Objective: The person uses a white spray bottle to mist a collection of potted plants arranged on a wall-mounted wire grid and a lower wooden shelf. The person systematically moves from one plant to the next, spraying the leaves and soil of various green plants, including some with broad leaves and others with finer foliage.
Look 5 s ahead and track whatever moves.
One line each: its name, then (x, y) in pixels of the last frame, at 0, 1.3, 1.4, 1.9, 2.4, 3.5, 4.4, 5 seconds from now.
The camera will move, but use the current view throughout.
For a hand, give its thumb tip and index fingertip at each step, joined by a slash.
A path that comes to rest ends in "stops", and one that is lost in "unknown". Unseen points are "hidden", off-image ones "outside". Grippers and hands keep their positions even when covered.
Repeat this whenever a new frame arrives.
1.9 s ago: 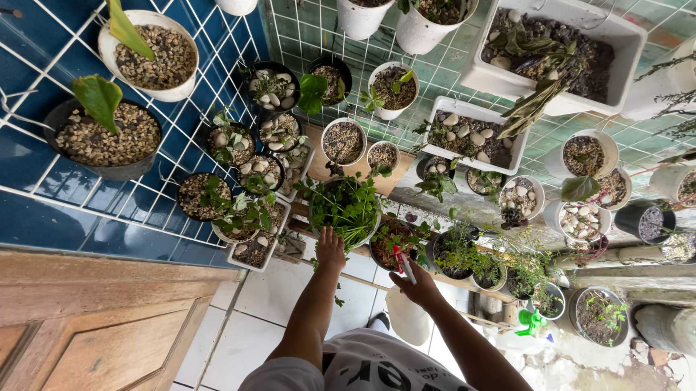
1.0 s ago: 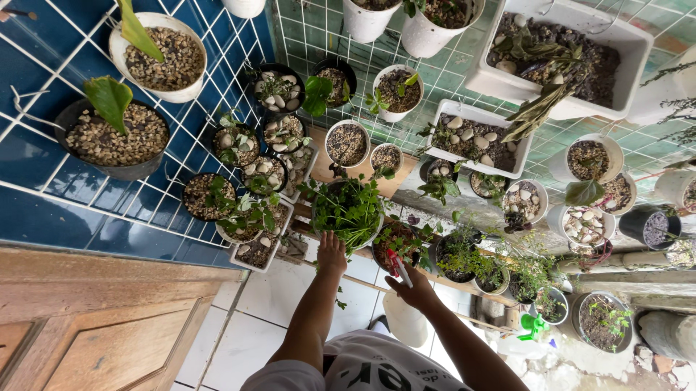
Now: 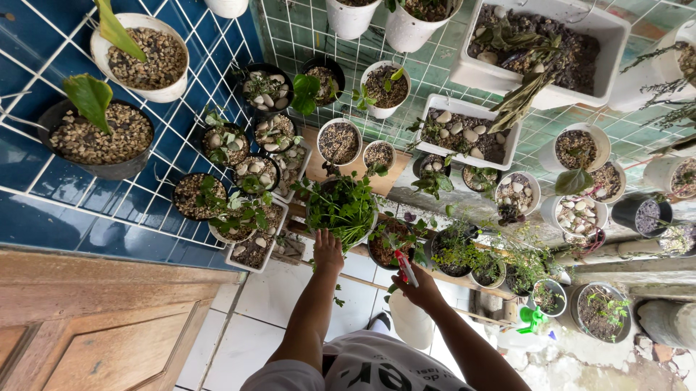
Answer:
white spray bottle with red nozzle: (411, 307) (384, 310) (380, 311) (373, 324) (387, 324) (387, 315) stops
left hand: (340, 253)/(338, 235) (309, 245)/(309, 251) (312, 247)/(305, 255) (316, 248)/(323, 255) (318, 217)/(353, 231) (302, 186)/(324, 202) (297, 183)/(316, 205) (309, 205)/(318, 210)
right hand: (393, 278)/(400, 276) (385, 289)/(390, 277) (382, 294)/(387, 281) (375, 311)/(381, 295) (380, 307)/(385, 294) (364, 293)/(373, 287) (360, 290)/(368, 279) (368, 286)/(374, 270)

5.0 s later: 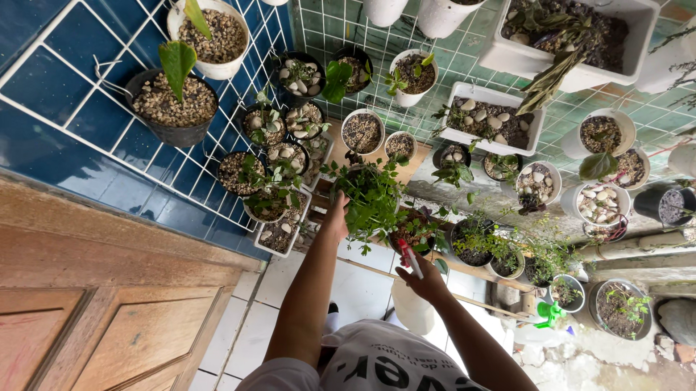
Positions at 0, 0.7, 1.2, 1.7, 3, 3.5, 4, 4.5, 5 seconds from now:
white spray bottle with red nozzle: (413, 296) (429, 292) (439, 295) (449, 297) (415, 292) (391, 281) (354, 257) (338, 247) (343, 243)
left hand: (340, 192)/(348, 199) (363, 211)/(353, 199) (394, 246)/(392, 236) (384, 217)/(372, 202) (337, 219)/(332, 205) (339, 225)/(335, 212) (349, 265)/(350, 223) (339, 260)/(342, 220) (340, 250)/(343, 209)
right hand: (398, 270)/(404, 256) (419, 268)/(423, 254) (431, 272)/(436, 257) (441, 277)/(445, 261) (395, 266)/(398, 257) (374, 252)/(380, 245) (348, 222)/(350, 219) (334, 245)/(334, 202) (338, 208)/(340, 195)

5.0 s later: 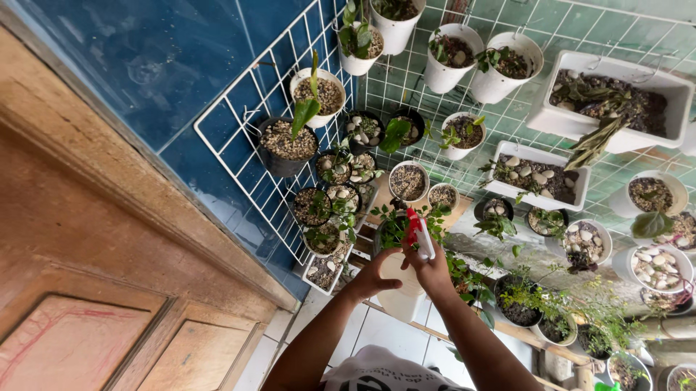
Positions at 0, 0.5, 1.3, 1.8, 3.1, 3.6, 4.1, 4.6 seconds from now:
white spray bottle with red nozzle: (403, 280) (387, 292) (388, 317) (411, 342) (404, 332) (393, 300) (396, 287) (411, 282)
left hand: (401, 286)/(400, 250) (390, 296)/(391, 252) (388, 320)/(386, 273) (405, 338)/(399, 293) (403, 335)/(391, 271) (395, 318)/(384, 254) (399, 307)/(391, 251) (413, 303)/(409, 248)
right hand: (404, 246)/(404, 236) (388, 254)/(393, 236) (379, 290)/(379, 270) (392, 309)/(392, 290) (389, 297)/(385, 280) (388, 270)/(387, 256) (398, 262)/(394, 248) (419, 257)/(417, 239)

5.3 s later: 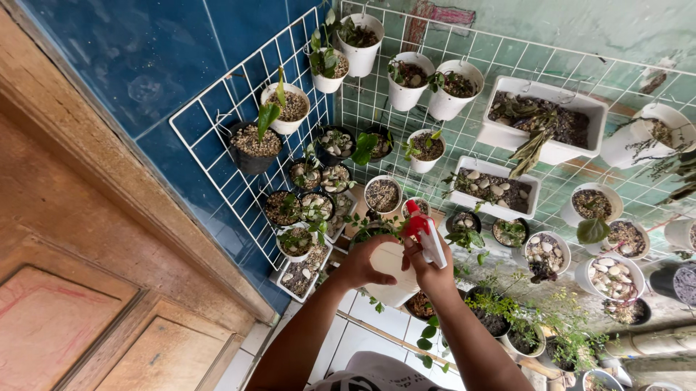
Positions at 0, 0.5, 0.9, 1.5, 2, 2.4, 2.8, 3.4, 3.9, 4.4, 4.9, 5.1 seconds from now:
white spray bottle with red nozzle: (396, 267) (405, 262) (413, 257) (438, 269) (444, 285) (439, 282) (446, 271) (463, 263) (464, 262) (457, 264) stops
left hand: (396, 285)/(397, 241) (403, 274)/(407, 235) (412, 267)/(417, 231) (419, 224)/(427, 212) (411, 195)/(422, 194) (407, 192)/(416, 192) (398, 158)/(403, 154) (398, 152)/(409, 148) (403, 158)/(411, 153) (396, 158)/(409, 158) stops
right hand: (407, 241)/(407, 228) (417, 232)/(420, 217) (428, 227)/(429, 214) (457, 236)/(461, 225) (457, 255)/(466, 243) (447, 253)/(450, 245) (451, 243)/(455, 233) (464, 235)/(465, 225) (461, 234)/(462, 228) (454, 235)/(456, 230) (452, 234)/(455, 228) (456, 231)/(460, 223)

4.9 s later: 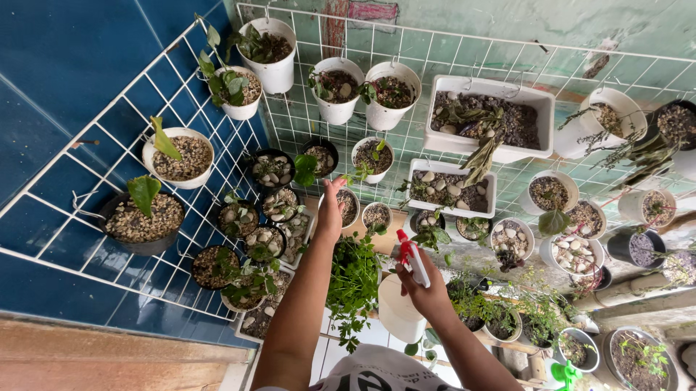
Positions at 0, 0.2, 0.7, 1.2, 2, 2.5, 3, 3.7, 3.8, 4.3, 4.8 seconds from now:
white spray bottle with red nozzle: (403, 301) (405, 298) (408, 301) (409, 312) (389, 369) (376, 382) (389, 379) (433, 338) (441, 332) (471, 332) (494, 334)
left hand: (324, 183)/(342, 176) (325, 182)/(342, 177) (327, 182)/(343, 177) (331, 186)/(343, 179) (321, 235)/(332, 228) (315, 255)/(328, 250) (319, 256)/(331, 251) (362, 251)/(379, 246) (372, 249)/(389, 245) (391, 248)/(408, 245) (406, 245)/(422, 243)
right hand: (397, 267)/(400, 257) (401, 263)/(405, 251) (404, 264)/(409, 250) (409, 273)/(415, 260) (391, 324)/(395, 322) (378, 336)/(384, 334) (382, 330)/(387, 327) (427, 300)/(433, 285) (435, 291)/(441, 282) (466, 292)/(468, 282) (490, 291)/(492, 284)

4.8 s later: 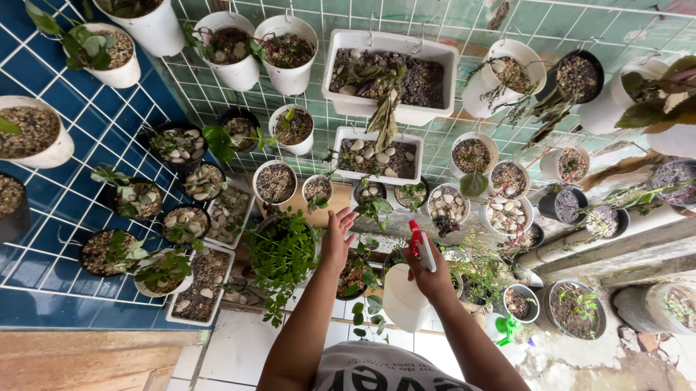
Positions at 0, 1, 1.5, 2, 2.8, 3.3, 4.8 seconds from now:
white spray bottle with red nozzle: (407, 292) (427, 297) (400, 297) (414, 320) (416, 329) (407, 327) (447, 325)
left hand: (331, 213)/(350, 209) (350, 210)/(368, 209) (327, 213)/(345, 208) (334, 219)/(352, 217) (333, 223)/(349, 221) (324, 223)/(341, 220) (352, 218)/(368, 215)
right hand: (403, 252)/(408, 245) (422, 262)/(426, 253) (391, 266)/(394, 254) (400, 282)/(406, 271) (403, 289)/(409, 288) (393, 290)/(400, 282) (430, 289)/(434, 280)

